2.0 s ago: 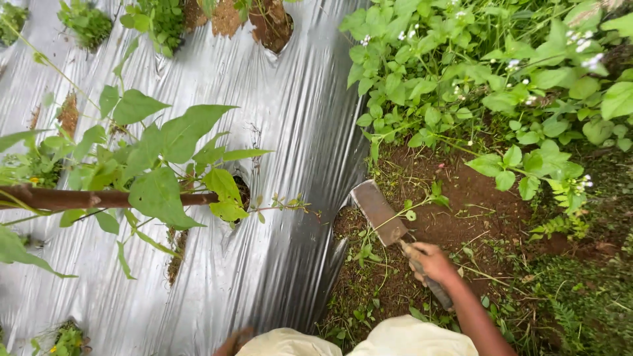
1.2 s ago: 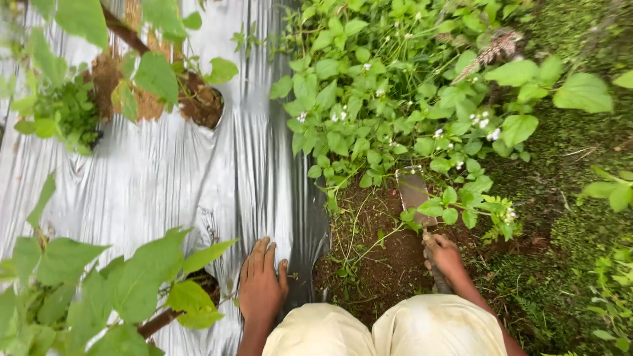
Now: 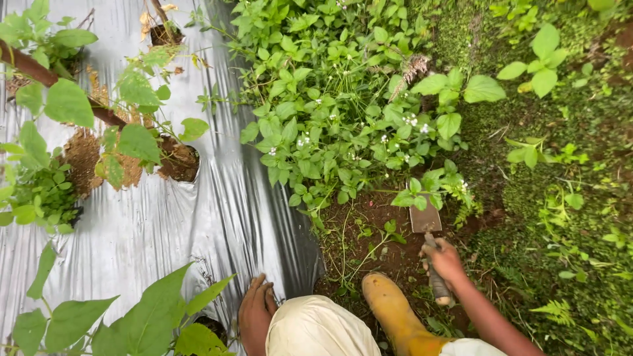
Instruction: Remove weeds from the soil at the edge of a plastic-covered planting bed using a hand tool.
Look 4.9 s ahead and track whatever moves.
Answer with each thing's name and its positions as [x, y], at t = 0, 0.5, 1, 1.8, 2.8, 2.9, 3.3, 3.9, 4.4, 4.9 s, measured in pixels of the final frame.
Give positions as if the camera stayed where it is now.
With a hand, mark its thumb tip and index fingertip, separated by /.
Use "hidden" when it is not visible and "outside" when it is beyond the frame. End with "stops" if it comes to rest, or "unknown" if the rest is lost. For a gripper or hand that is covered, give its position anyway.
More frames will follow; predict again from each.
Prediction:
flat-bladed hand hoe: [428, 232] [424, 216] [427, 213] [417, 208] [410, 195] [394, 203] [431, 221] [418, 230] [449, 212] [447, 189]
weed sprig with white flowers: hidden hidden hidden [305, 143] [292, 144] [290, 144] [291, 144] [295, 146] stops
left hand: [267, 292]/[269, 283] [392, 218]/[362, 173] [393, 211]/[395, 178] [329, 161]/[329, 153] [317, 157]/[322, 151] [317, 157]/[322, 151] [317, 156]/[322, 152] [324, 160]/[329, 156] stops
right hand: [424, 248]/[424, 243] [420, 238]/[421, 234] [421, 233]/[424, 227] [411, 228]/[412, 224] [406, 209]/[404, 206] [403, 215]/[401, 211] [429, 238]/[427, 233] [416, 255]/[421, 255] [431, 232]/[438, 240] [425, 204]/[429, 211]

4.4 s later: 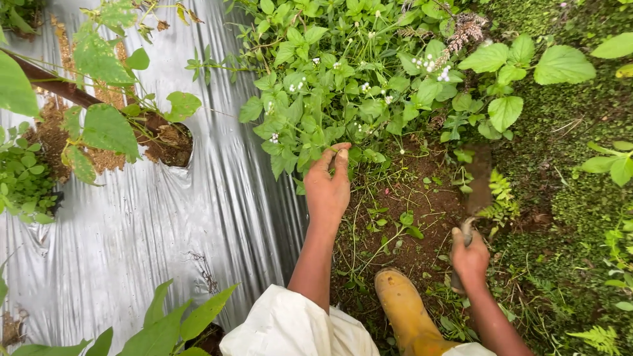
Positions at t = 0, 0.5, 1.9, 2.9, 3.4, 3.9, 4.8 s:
flat-bladed hand hoe: [474, 210] [474, 185] [450, 182] [430, 187] [424, 189] [424, 189] [432, 173]
right hand: [452, 230]/[457, 238] [447, 200]/[451, 207] [425, 203]/[431, 207] [423, 196]/[422, 204] [412, 204]/[411, 208] [420, 200]/[416, 209] [421, 185]/[416, 191]

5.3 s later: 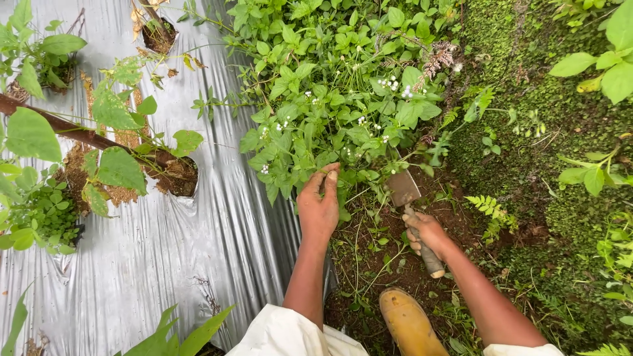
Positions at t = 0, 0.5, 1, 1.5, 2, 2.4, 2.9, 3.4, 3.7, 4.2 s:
flat-bladed hand hoe: [408, 203] [417, 196] [423, 192] [410, 193] [411, 198] [424, 187] [415, 184] [409, 206] [412, 219] [415, 232]
right hand: [408, 213]/[407, 222] [410, 208]/[410, 214] [412, 203]/[409, 214] [407, 207]/[404, 214] [416, 210]/[408, 215] [421, 199]/[413, 205] [415, 195]/[411, 202] [407, 219]/[407, 221] [409, 243]/[410, 243] [414, 258]/[414, 257]

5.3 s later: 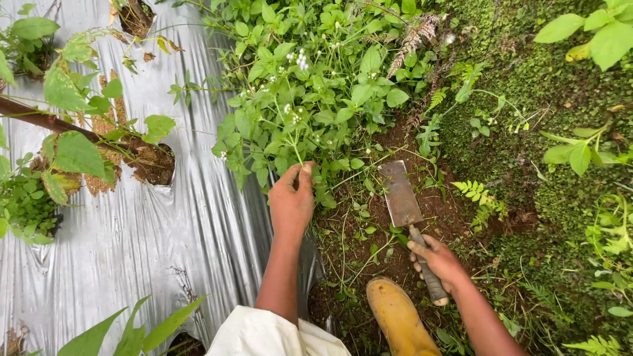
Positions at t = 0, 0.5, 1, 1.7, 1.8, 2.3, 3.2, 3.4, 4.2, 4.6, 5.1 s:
flat-bladed hand hoe: [408, 222] [406, 231] [409, 232] [416, 239] [417, 236] [417, 193] [418, 178] [400, 182] [394, 177] [417, 171] [406, 166]
weed sprig with white flowers: [293, 138] [293, 141] [303, 150] [318, 157] [315, 161] [277, 148] [260, 154] [259, 152] [246, 165] stops
left hand: [307, 168]/[315, 166] [309, 169]/[309, 168] [328, 175]/[316, 167] [341, 183]/[336, 175] [338, 181]/[335, 177] [304, 160]/[312, 156] [298, 156]/[307, 150] [298, 155]/[306, 149] [277, 152]/[284, 142] stops
right hand: [410, 247]/[411, 236] [410, 260]/[406, 253] [415, 259]/[411, 253] [418, 266]/[423, 259] [419, 258]/[417, 259] [416, 216]/[420, 213] [408, 206]/[411, 201] [400, 209]/[401, 206] [390, 201]/[394, 197] [397, 198]/[401, 197] [398, 196]/[401, 190]

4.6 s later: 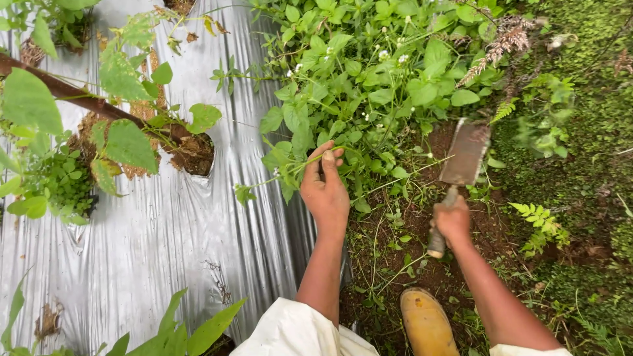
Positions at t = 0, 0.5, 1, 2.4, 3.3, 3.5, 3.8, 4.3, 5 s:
flat-bladed hand hoe: [457, 180] [446, 173] [425, 189] [481, 251] [499, 194] [504, 163] [499, 161] [489, 177] [493, 171]
weed sprig with white flowers: [289, 171] [287, 171] [288, 169] [289, 162] [296, 158] [298, 159] [293, 160] [297, 158] [298, 157]
long leafy weed stem: hidden hidden [485, 139] [485, 139] [476, 186] [490, 161] [478, 177] [469, 184] [467, 190]
left hand: [326, 156]/[332, 145] [323, 156]/[331, 145] [324, 155]/[332, 146] [329, 155]/[336, 141] [337, 157]/[342, 143] [337, 155]/[342, 142] [332, 154]/[337, 141] [339, 155]/[346, 143] [340, 154]/[346, 144]
right hand: [433, 207]/[437, 205] [434, 204]/[438, 198] [424, 220]/[426, 212] [479, 282]/[480, 271] [479, 235]/[495, 229] [483, 210]/[502, 201] [478, 204]/[497, 194] [468, 217]/[479, 215] [469, 211]/[482, 205]

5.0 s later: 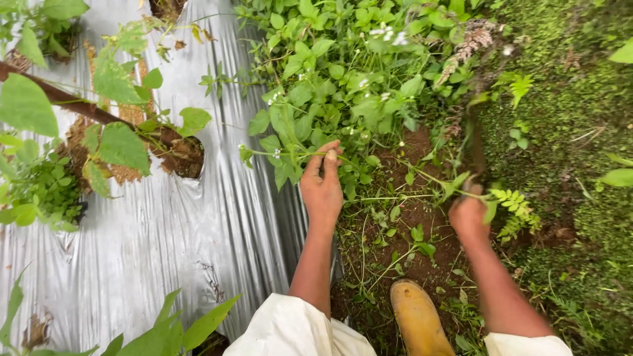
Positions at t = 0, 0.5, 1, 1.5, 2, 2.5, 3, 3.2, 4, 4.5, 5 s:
flat-bladed hand hoe: [474, 168] [478, 189] [472, 202] [553, 134] [580, 105] [481, 157] [445, 189] [482, 190] [466, 219] [407, 236] [442, 226]
weed sprig with white flowers: [290, 155] [295, 155] [290, 157] [291, 156] [287, 156] [287, 154] [284, 159] [281, 155] [283, 153] [287, 154] [331, 159]
long leafy weed stem: [450, 186] [458, 192] [490, 203] [515, 160] [489, 159] [485, 183] [465, 180] [480, 187] [475, 197] [456, 208] [472, 208]
left hand: [329, 152]/[335, 142] [332, 155]/[339, 145] [330, 154]/[336, 143] [329, 153]/[337, 143] [330, 152]/[336, 142] [329, 151]/[336, 140] [325, 152]/[331, 142] [324, 152]/[329, 142] [326, 154]/[330, 146] [331, 155]/[335, 147] [382, 170]/[356, 148]
right hand: [454, 207]/[466, 201] [463, 226]/[472, 220] [461, 233]/[474, 223] [484, 183]/[498, 174] [506, 154]/[509, 160] [458, 197]/[466, 196] [438, 219]/[444, 214] [459, 224]/[466, 224] [449, 239]/[449, 242] [409, 259]/[411, 257] [435, 246]/[435, 249]

